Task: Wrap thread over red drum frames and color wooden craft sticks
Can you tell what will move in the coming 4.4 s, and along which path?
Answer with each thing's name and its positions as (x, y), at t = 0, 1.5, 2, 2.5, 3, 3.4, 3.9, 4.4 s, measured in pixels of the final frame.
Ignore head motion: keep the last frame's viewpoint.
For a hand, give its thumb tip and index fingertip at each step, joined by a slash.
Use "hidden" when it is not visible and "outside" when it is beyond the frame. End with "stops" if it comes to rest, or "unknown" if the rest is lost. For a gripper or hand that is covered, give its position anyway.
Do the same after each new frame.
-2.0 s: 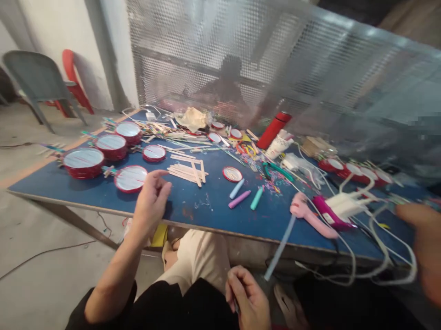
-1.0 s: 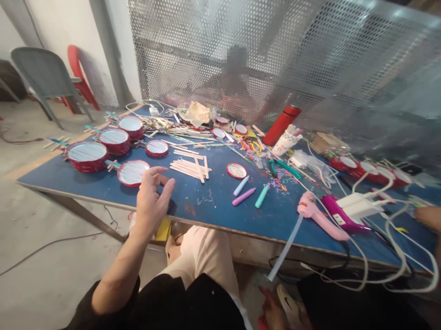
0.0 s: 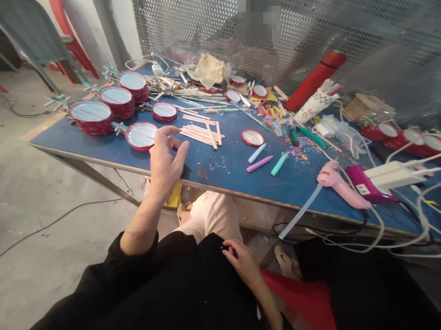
wooden craft stick: (212, 135) (212, 135) (205, 134) (181, 145) (197, 141) stops
pink hot glue gun: (340, 184) (340, 184) (340, 184) (340, 184) (332, 169) (318, 168) (323, 162) (327, 168)
purple marker: (260, 163) (260, 163) (260, 163) (260, 163) (260, 163) (260, 163) (260, 163) (247, 160)
left hand: (185, 145)/(181, 132) (192, 154)/(195, 160) (191, 156)/(191, 160) (187, 146)/(187, 159) (196, 150)/(189, 164) (196, 150)/(187, 163) (195, 150)/(190, 161) (196, 152)/(191, 162)

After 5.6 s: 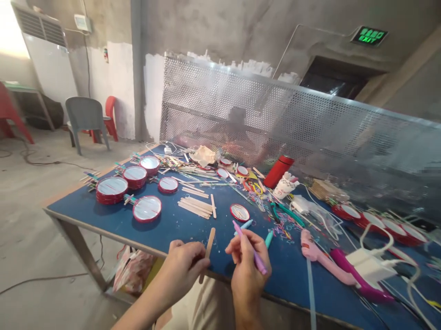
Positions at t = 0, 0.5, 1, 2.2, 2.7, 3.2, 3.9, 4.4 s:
wooden craft stick: (208, 252) (212, 235) (245, 230) (247, 234) stops
purple marker: (250, 247) (237, 245) (267, 231) (216, 240) stops
red drum frame with white face: (223, 172) (223, 172) (223, 172) (218, 171) (221, 166) (192, 225) (195, 231) (195, 242)
left hand: (205, 258)/(201, 271) (206, 248)/(204, 256) (212, 242)/(207, 250) (196, 221)/(193, 241) (194, 222)/(191, 232) (198, 221)/(195, 225) (198, 220)/(196, 224) (198, 224)/(195, 230)
right hand: (243, 232)/(241, 235) (226, 232)/(225, 228) (251, 219)/(252, 216) (217, 177)/(221, 173) (213, 168)/(217, 166) unknown

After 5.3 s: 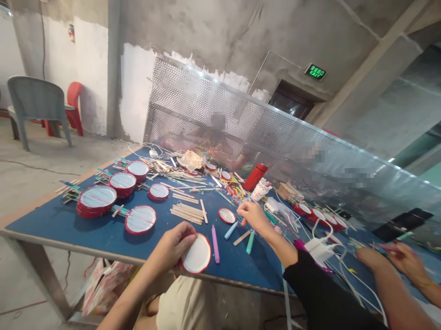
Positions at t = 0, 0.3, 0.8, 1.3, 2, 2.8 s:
red drum frame with white face: (196, 254) (196, 258) (184, 258) (187, 255) (189, 253) (186, 264)
thin thread: (239, 214) (202, 223) (184, 232) (189, 230) (191, 229) (190, 233)
right hand: (233, 207)/(236, 210) (201, 219)/(208, 222) (182, 225)/(191, 229) (187, 221)/(194, 226) (190, 226)/(198, 227) unknown

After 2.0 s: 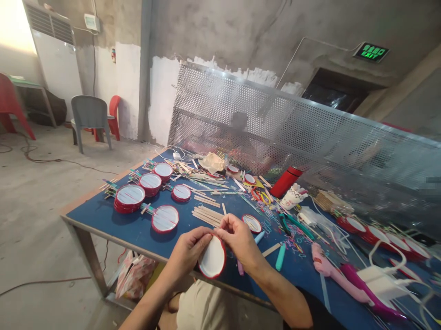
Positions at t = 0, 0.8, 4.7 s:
red drum frame with white face: (212, 257) (209, 268) (221, 264)
thin thread: (213, 232) (213, 236) (217, 270)
left hand: (214, 233)/(215, 240) (214, 235)/(211, 242) (215, 247)/(219, 246)

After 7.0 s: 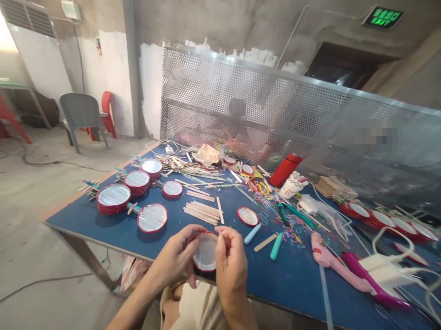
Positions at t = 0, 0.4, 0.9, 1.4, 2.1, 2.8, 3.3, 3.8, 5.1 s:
red drum frame with white face: (206, 252) (204, 269) (196, 281) (196, 289) (204, 283) (209, 270) (207, 265) stops
thin thread: (210, 234) (210, 244) (201, 251) (204, 256) (209, 260) (212, 268) (207, 268) hidden hidden
left hand: (207, 238)/(207, 235) (209, 245)/(205, 249) (204, 252)/(198, 256) (208, 262)/(199, 260) (204, 263)/(202, 263) (202, 249)/(199, 255) (201, 245)/(198, 253) (201, 243)/(197, 250) (207, 245)/(208, 250)
right hand: (222, 235)/(217, 234) (217, 237)/(211, 237) (205, 244)/(203, 253) (213, 236)/(214, 249) (216, 258)/(211, 264) unknown

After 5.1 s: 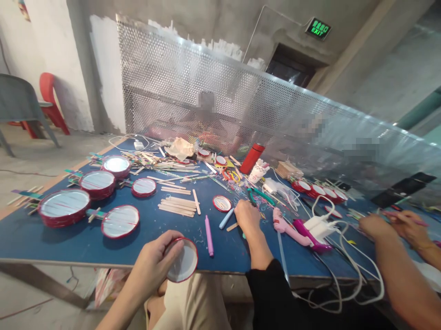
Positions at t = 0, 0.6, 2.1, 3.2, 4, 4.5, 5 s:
red drum frame with white face: (181, 259) (169, 275) (178, 261) (177, 263) stops
thin thread: hidden (176, 245) (181, 261) (181, 251) (182, 246) (178, 262) (176, 258)
left hand: (183, 241)/(185, 245) (175, 249)/(180, 240) (176, 240)/(171, 248) (177, 253)/(177, 250) (173, 249)/(173, 247) stops
right hand: (232, 205)/(237, 204) (178, 248)/(183, 256) (197, 272)/(190, 282) (184, 249)/(183, 258) (191, 246)/(188, 256) (187, 271)/(183, 281) (194, 266)/(191, 262)

